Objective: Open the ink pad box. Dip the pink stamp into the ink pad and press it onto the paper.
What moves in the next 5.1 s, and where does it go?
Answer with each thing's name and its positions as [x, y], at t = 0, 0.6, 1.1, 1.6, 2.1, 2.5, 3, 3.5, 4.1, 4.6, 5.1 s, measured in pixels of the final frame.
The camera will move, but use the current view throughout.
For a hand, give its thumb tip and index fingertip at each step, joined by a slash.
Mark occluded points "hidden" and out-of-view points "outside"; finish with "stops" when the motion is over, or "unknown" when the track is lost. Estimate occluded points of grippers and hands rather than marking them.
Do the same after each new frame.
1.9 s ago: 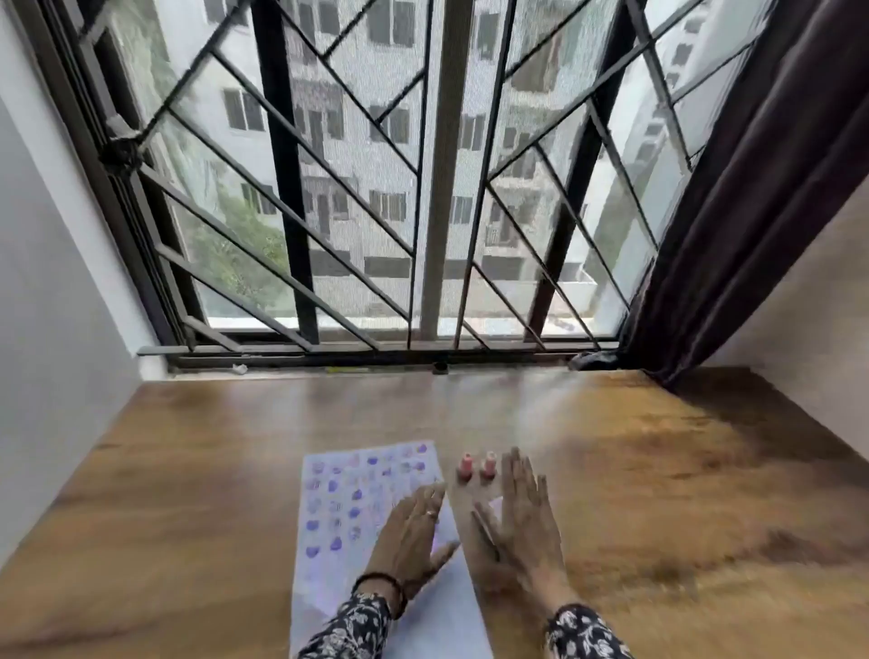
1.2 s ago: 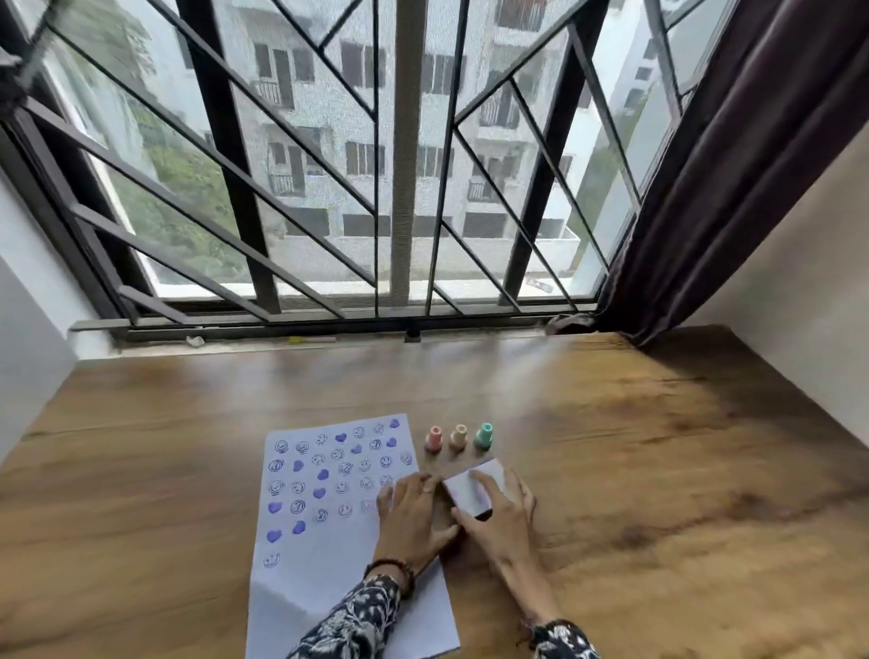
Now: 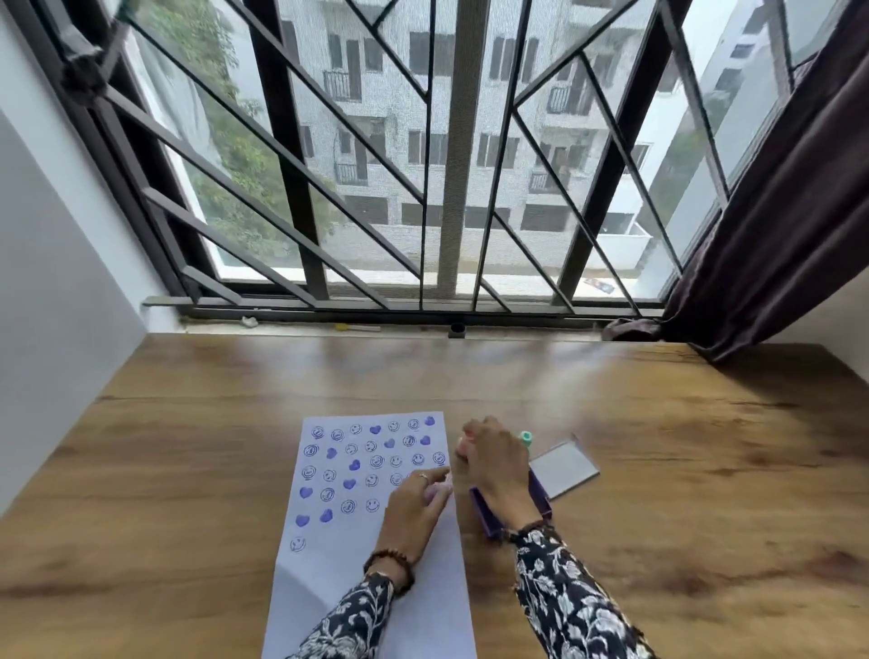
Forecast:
pink stamp: hidden [490, 455] [522, 499] [504, 512] [498, 512] [497, 515] [464, 508] [349, 543] [310, 533] stops
pink stamp cap with yellow smiley: hidden [481, 454] [471, 463] [462, 472] [453, 480] stops
left hand: [451, 486]/[449, 469] [486, 462]/[486, 450] [474, 471]/[475, 462] [494, 535]/[479, 472] [491, 532]/[478, 477] [494, 533]/[480, 478] [435, 522]/[435, 453] [279, 572]/[313, 484] [274, 578]/[301, 482] [283, 573]/[302, 488] [274, 580]/[303, 484]
right hand: [470, 436]/[466, 435] [496, 448]/[491, 446] [515, 492]/[522, 492] [502, 502]/[506, 511] [498, 489]/[499, 492] [503, 497]/[498, 500] [462, 509]/[459, 508] [337, 567]/[344, 541] [306, 519]/[314, 520] [318, 515]/[319, 520] [319, 520]/[319, 522]

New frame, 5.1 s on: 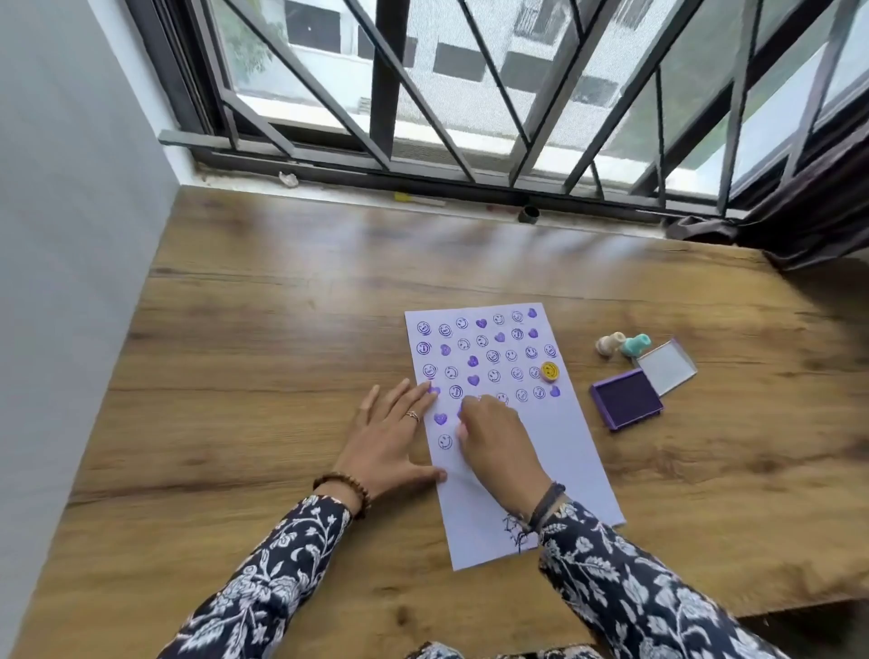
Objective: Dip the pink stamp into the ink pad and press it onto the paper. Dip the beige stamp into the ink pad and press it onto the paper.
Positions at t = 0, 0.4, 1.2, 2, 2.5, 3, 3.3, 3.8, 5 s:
pink stamp: [460, 431] [541, 397] [644, 384] [643, 356] [590, 341] stops
beige stamp: [610, 344] [610, 344] [610, 344] [611, 344] [612, 344] [661, 357] [662, 370] [667, 401] [624, 404]
pink stamp cap with yellow smiley: [550, 371] [550, 371] [530, 366] [588, 355] hidden hidden hidden hidden hidden
beige stamp cap with orange face: hidden hidden hidden hidden hidden [663, 355] [667, 368] [617, 389] [605, 387]
left hand: [449, 475]/[438, 381] [472, 441]/[459, 382] [566, 378]/[565, 366] [631, 373]/[622, 352] [592, 349]/[577, 332] [669, 363]/[667, 345] [676, 378]/[680, 363] [625, 399]/[623, 383] [610, 390]/[604, 384]
right hand: [469, 418]/[464, 418] [549, 396]/[539, 394] [644, 385]/[640, 379] [639, 353]/[635, 342] [630, 337]/[616, 317] [673, 355]/[668, 347] [685, 374]/[664, 363] [694, 403]/[675, 395] [632, 390]/[629, 392]

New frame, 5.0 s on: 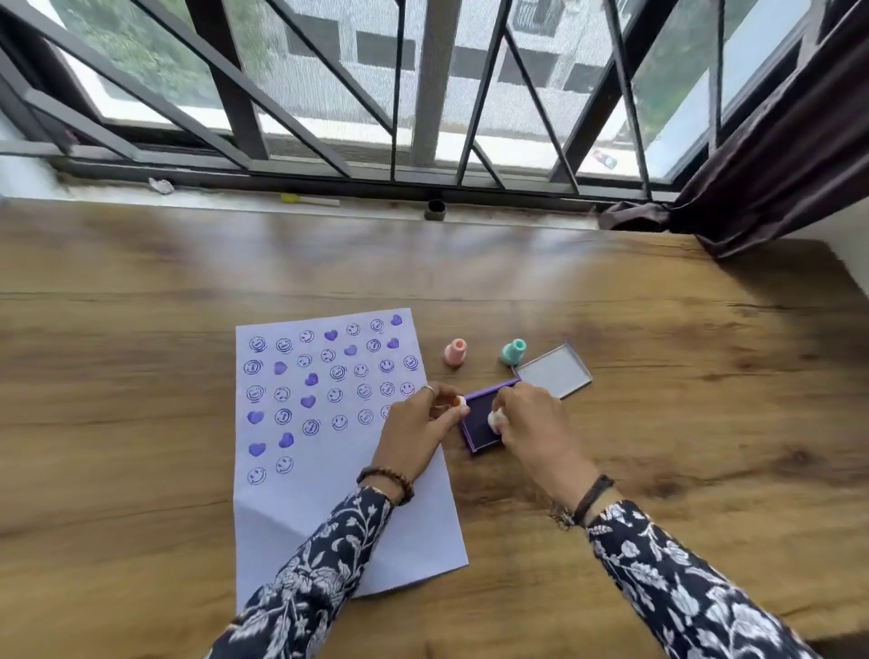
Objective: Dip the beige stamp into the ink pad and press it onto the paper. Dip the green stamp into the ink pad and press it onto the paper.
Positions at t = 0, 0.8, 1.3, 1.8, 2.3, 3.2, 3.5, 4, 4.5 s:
beige stamp: [497, 420] [315, 456] [314, 451] [319, 449] [339, 444] [493, 359] [478, 354] stops
green stamp: [513, 352] [513, 352] [513, 352] [513, 352] [513, 352] hidden hidden [500, 354] [511, 400]
beige stamp cap with orange face: [460, 404] [242, 429] [243, 434] [236, 435] [292, 424] hidden hidden hidden hidden
green stamp cap with yellow face: hidden hidden hidden hidden hidden hidden hidden [493, 358] [475, 397]
left hand: [465, 407]/[462, 399] [254, 442]/[254, 416] [253, 445]/[254, 416] [250, 445]/[250, 418] [289, 432]/[298, 418] [456, 387]/[452, 357] [430, 394]/[431, 372] [484, 382]/[483, 358] [481, 414]/[476, 386]
right hand: [497, 405]/[498, 407] [301, 456]/[308, 450] [306, 439]/[312, 432] [316, 446]/[319, 446] [323, 454]/[326, 436] [500, 356]/[495, 334] [486, 348]/[484, 317] [515, 352]/[507, 340] [530, 394]/[512, 395]

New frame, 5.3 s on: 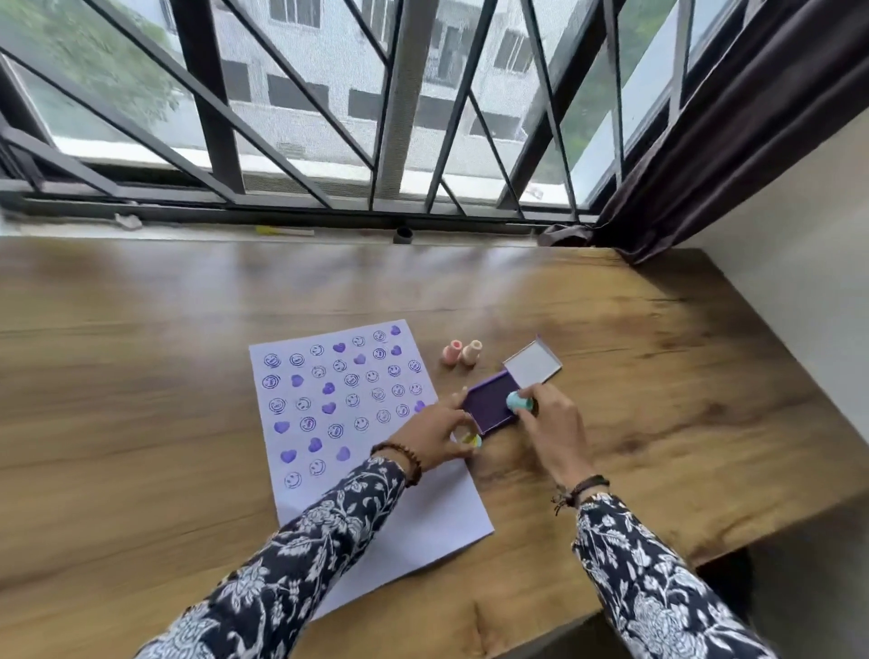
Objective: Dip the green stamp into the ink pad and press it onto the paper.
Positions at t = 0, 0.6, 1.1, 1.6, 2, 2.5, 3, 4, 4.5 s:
green stamp: [519, 402] [511, 398] [465, 408] [368, 446] [364, 442] [362, 442] [386, 464] [487, 450] [503, 381]
green stamp cap with yellow face: [471, 440] [469, 437] [328, 433] [267, 464] [268, 466] [271, 461] [355, 464] [480, 454] [500, 382]
left hand: [472, 445]/[474, 427] [469, 439]/[472, 423] [338, 439]/[340, 417] [278, 474]/[279, 452] [278, 478]/[277, 451] [276, 471]/[276, 449] [351, 467]/[363, 456] [481, 465]/[490, 449] [505, 397]/[505, 363]
right hand: [519, 406]/[520, 397] [511, 400]/[506, 395] [457, 415]/[460, 403] [360, 449]/[364, 436] [362, 436]/[361, 431] [365, 437]/[365, 435] [383, 479]/[380, 461] [493, 458]/[485, 443] [505, 384]/[503, 376]

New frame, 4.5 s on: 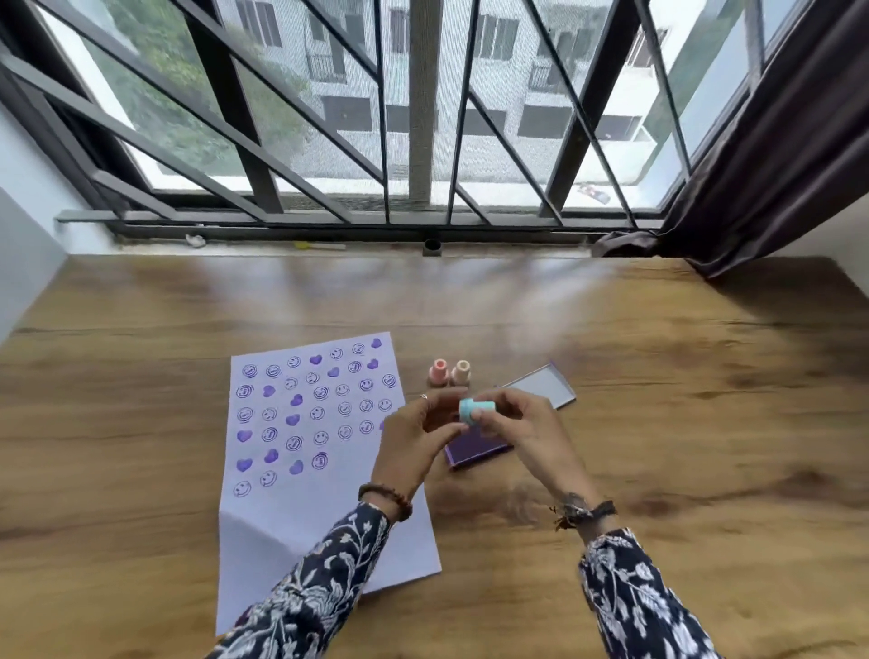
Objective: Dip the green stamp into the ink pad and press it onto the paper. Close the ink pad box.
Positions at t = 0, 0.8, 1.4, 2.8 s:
green stamp: [477, 409] [488, 362] stops
left hand: [469, 428]/[471, 389] [467, 470]/[438, 416] [465, 478]/[434, 423] [453, 485]/[429, 411]
right hand: [471, 413]/[468, 403] [562, 381]/[563, 372] [519, 415]/[519, 406] [435, 442]/[484, 417]

